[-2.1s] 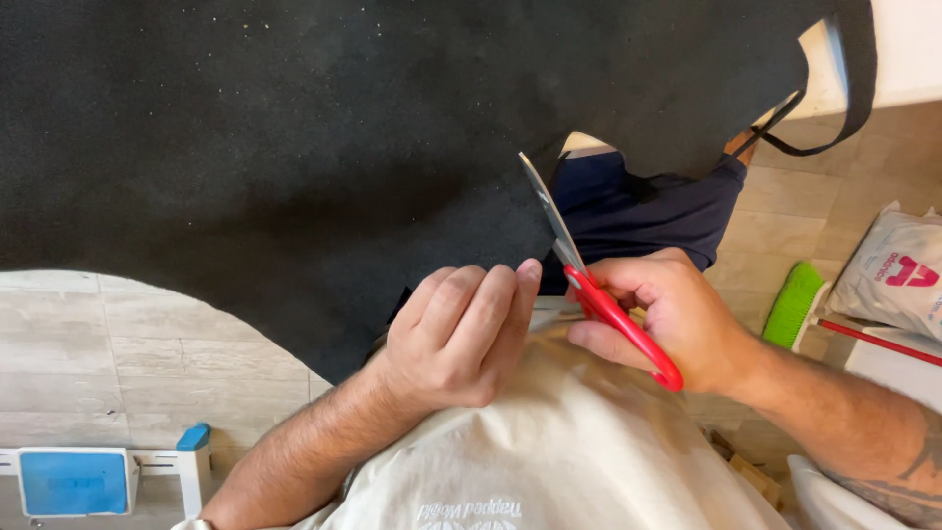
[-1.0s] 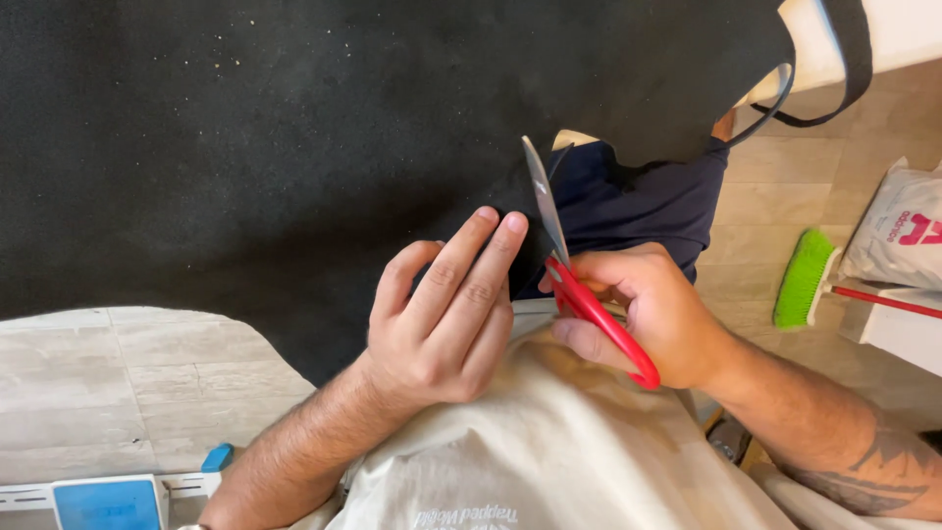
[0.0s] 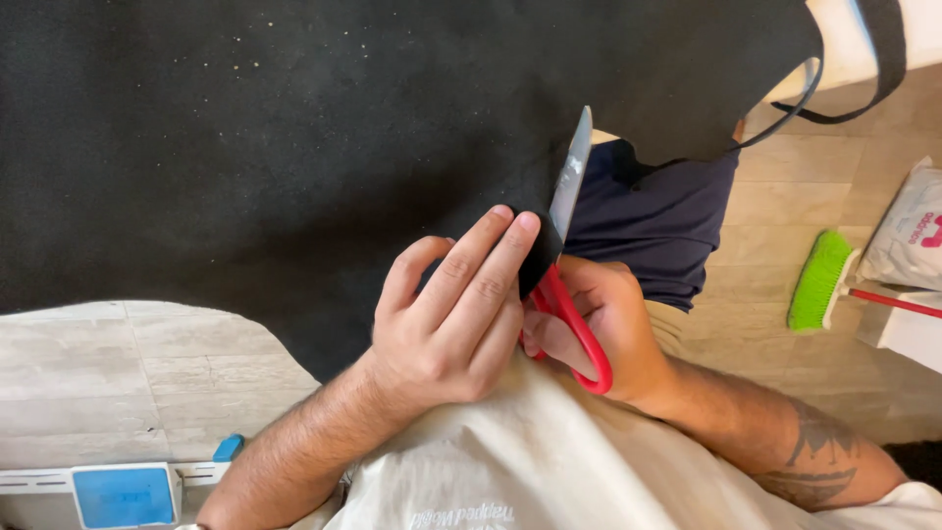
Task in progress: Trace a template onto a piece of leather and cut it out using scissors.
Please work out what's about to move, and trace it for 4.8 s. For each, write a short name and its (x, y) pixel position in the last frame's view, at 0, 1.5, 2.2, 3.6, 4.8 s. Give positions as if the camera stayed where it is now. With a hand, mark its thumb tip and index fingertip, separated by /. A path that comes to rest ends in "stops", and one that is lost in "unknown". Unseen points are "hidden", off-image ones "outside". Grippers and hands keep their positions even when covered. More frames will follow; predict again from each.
red-handled scissors: (558, 272) (570, 308) (591, 291) (650, 329) (448, 254)
small black leather piece: (533, 236) hidden (546, 253) (214, 115) (230, 204)
left hand: (513, 267)/(510, 296) (551, 54)/(563, 55) (677, 144)/(716, 138) (260, 173)/(119, 83) (321, 195)/(321, 200)
right hand: (531, 324)/(529, 312) (532, 286)/(544, 321) (557, 275)/(560, 310) (645, 370)/(636, 343) (439, 322)/(463, 305)

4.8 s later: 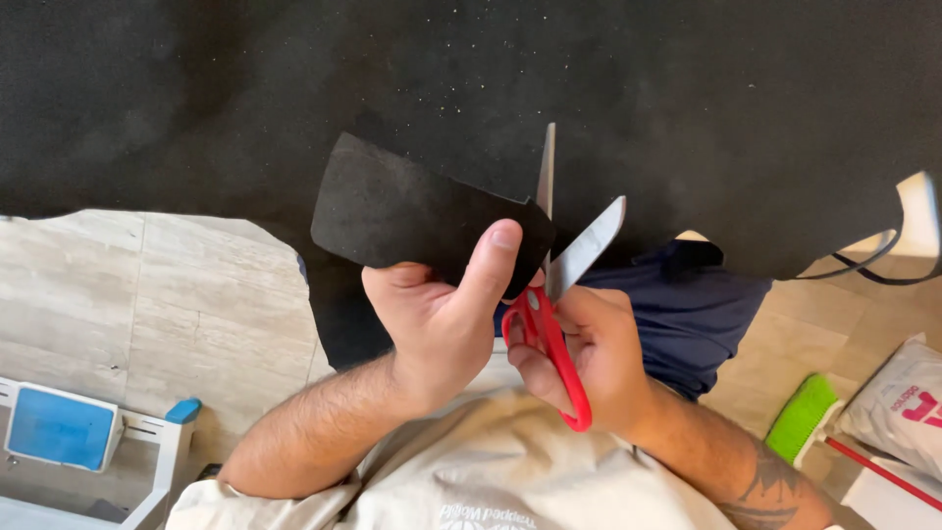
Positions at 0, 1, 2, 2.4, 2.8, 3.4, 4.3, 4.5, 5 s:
red-handled scissors: (548, 302) (547, 297) (554, 297) (558, 310) (561, 328) (562, 331) (555, 317) (556, 318) (565, 331)
small black leather piece: (424, 213) (417, 224) (413, 215) (406, 203) (419, 189) (438, 190) (431, 198) (438, 201) (449, 220)
left hand: (501, 231)/(498, 235) (506, 234)/(505, 267) (509, 240)/(501, 257) (505, 249)/(484, 279) (509, 254)/(487, 258) (497, 234)/(455, 301) (501, 246)/(466, 300) (503, 252)/(483, 294) (499, 263)/(495, 285)
right hand: (520, 356)/(550, 349) (518, 343)/(530, 328) (522, 338)/(531, 325) (534, 348)/(532, 317) (546, 366)/(539, 341) (558, 390)/(533, 359) (545, 376)/(530, 338) (547, 374)/(536, 336) (559, 379)/(546, 349)

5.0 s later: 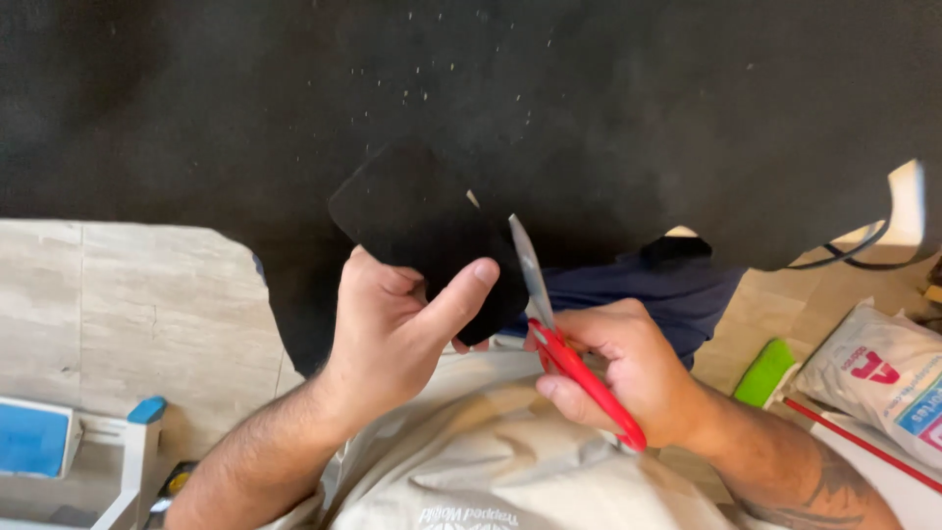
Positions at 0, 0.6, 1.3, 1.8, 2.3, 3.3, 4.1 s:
red-handled scissors: (555, 339) (556, 339) outside outside outside outside outside
left hand: (483, 273)/(480, 297) (481, 277)/(472, 312) outside unknown
right hand: (550, 390)/(535, 358) (557, 381)/(544, 362) (652, 31)/(661, 61) outside outside outside outside

